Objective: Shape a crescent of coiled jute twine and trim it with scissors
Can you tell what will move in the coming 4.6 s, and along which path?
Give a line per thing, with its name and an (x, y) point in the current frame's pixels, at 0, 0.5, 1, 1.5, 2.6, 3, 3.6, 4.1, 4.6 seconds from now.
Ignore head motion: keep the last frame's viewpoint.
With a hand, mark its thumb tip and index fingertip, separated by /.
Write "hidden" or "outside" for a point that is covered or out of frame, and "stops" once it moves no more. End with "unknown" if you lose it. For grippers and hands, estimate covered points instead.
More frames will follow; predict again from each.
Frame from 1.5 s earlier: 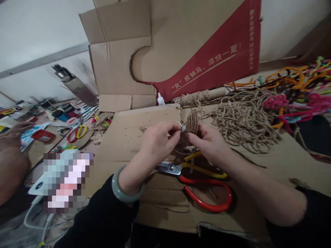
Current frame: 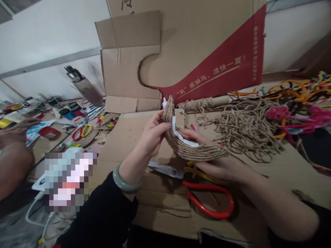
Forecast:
jute twine crescent with white tape: (182, 148) (187, 161) (189, 160) (187, 163) (186, 168) (175, 151) (187, 121) (188, 129) (194, 130)
left hand: (172, 125)/(171, 112) (188, 141)/(190, 126) (191, 142)/(193, 128) (189, 140)/(188, 125) (190, 137)/(193, 127) (191, 132)/(195, 125) (181, 123)/(184, 124) (185, 130)/(183, 134) (186, 133)/(184, 135)
right hand: (190, 157)/(178, 132) (188, 146)/(189, 144) (191, 143)/(192, 143) (192, 134)/(193, 136) (186, 141)/(182, 133) (191, 136)/(195, 136) (200, 131)/(207, 132) (200, 132)/(197, 127) (191, 136)/(188, 134)

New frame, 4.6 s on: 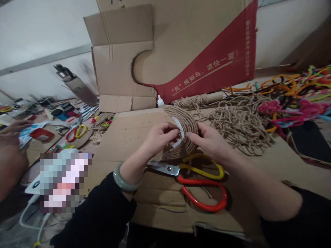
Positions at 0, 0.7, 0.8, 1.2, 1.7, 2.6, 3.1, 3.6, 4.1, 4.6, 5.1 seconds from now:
jute twine crescent with white tape: (188, 127) (190, 121) (190, 121) (191, 121) (192, 122) (192, 122) (193, 123) (192, 122) (192, 121) (191, 133) (189, 135)
right hand: (185, 133)/(183, 130) (179, 139)/(179, 132) (179, 139)/(178, 133) (180, 140)/(179, 139) (179, 141)/(177, 136) (181, 141)/(179, 137) (181, 140)/(177, 135) (180, 140)/(176, 135) (183, 136)/(183, 127) (189, 125)/(182, 120) (186, 128)/(179, 123)

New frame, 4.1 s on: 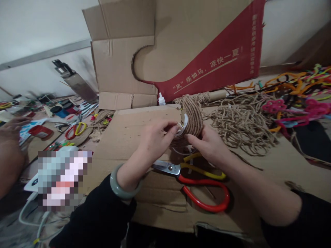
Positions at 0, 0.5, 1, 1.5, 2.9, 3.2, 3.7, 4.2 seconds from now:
jute twine crescent with white tape: (194, 119) (193, 132) (191, 134) (189, 138) (169, 164) (172, 166) stops
left hand: (175, 127)/(177, 126) (178, 129)/(181, 131) (185, 132)/(186, 134) (182, 135)/(183, 137) (167, 168)/(166, 164) (169, 170)/(168, 168) (163, 165)/(164, 170) (162, 161)/(161, 169)
right hand: (185, 134)/(184, 125) (191, 124)/(184, 118) (187, 126)/(181, 121) (186, 130)/(180, 127) (165, 167)/(163, 150) (168, 166)/(165, 151) (168, 166)/(165, 151) (166, 166)/(163, 152)

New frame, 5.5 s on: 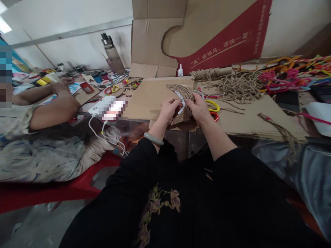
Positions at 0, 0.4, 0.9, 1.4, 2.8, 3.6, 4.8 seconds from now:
jute twine crescent with white tape: (188, 102) (184, 100) (184, 101) (184, 101) (188, 95) (191, 92) (202, 93)
left hand: (180, 99)/(181, 103) (181, 100)/(181, 102) (181, 100)/(180, 102) (182, 101)/(183, 102) (183, 103)/(183, 104) (183, 103)/(183, 104) (176, 97)/(173, 98)

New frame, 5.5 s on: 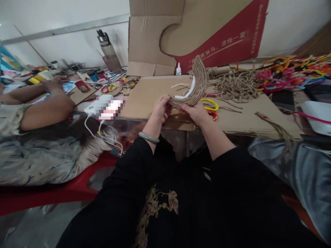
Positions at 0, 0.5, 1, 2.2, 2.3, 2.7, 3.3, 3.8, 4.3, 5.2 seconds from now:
jute twine crescent with white tape: (198, 92) (199, 93) (190, 97) (183, 110) (183, 115) (180, 117) (178, 116) (178, 117) (177, 116) (183, 100)
left hand: (170, 94)/(171, 97) (169, 91)/(172, 96) (172, 91)/(174, 95) (176, 99)/(176, 98) (180, 102)/(179, 100) (183, 102)/(180, 102) (181, 101)/(178, 100) (182, 101)/(181, 100) (179, 99)/(177, 99) (172, 96)/(170, 95)
right hand: (178, 104)/(178, 103) (180, 101)/(180, 102) (188, 93)/(188, 97) (182, 99)/(181, 101) (183, 96)/(183, 101) (180, 100)/(185, 103) (181, 99)/(184, 101) (180, 100)/(185, 102) (176, 105)/(182, 108) (183, 99)/(186, 96)

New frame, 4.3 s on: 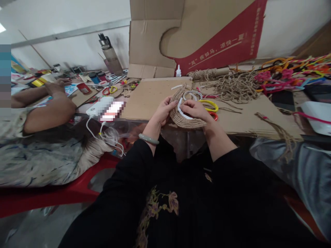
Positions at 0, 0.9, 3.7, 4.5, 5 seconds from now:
jute twine crescent with white tape: (177, 117) (182, 101) (186, 109) stops
left hand: (179, 101)/(177, 100) (172, 98)/(170, 97) (181, 106)/(179, 109) stops
right hand: (176, 107)/(182, 109) (183, 101)/(185, 98) (185, 104)/(182, 101) stops

